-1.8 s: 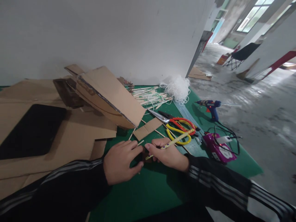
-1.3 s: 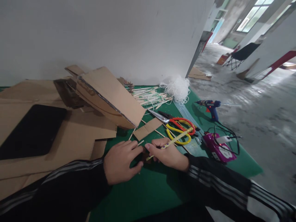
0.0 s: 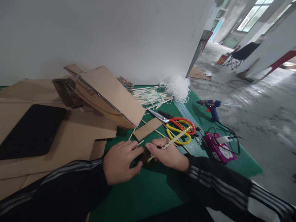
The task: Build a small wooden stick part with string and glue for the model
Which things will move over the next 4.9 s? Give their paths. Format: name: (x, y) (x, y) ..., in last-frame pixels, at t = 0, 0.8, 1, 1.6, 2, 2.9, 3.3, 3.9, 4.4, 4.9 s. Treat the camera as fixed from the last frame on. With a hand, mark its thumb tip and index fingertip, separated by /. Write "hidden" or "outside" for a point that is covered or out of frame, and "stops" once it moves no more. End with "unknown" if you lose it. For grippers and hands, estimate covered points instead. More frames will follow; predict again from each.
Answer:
yellow patterned pencil: (170, 144) (178, 143) (178, 142) (175, 146) stops
left hand: (140, 160)/(141, 158) (137, 158)/(145, 153) (145, 165)/(143, 154) (139, 160)/(143, 154) stops
right hand: (146, 146)/(154, 157) (149, 141)/(150, 160) (150, 139)/(151, 161) (147, 144)/(156, 154) stops

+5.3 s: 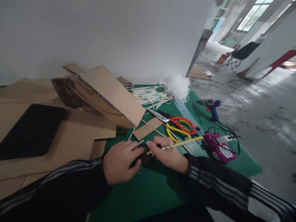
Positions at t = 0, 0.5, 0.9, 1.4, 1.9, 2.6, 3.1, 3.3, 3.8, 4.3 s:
right hand: (147, 143)/(155, 153) (146, 145)/(155, 154) (146, 145)/(154, 154) (146, 145)/(154, 154) (145, 147)/(153, 156) (145, 148)/(153, 157) stops

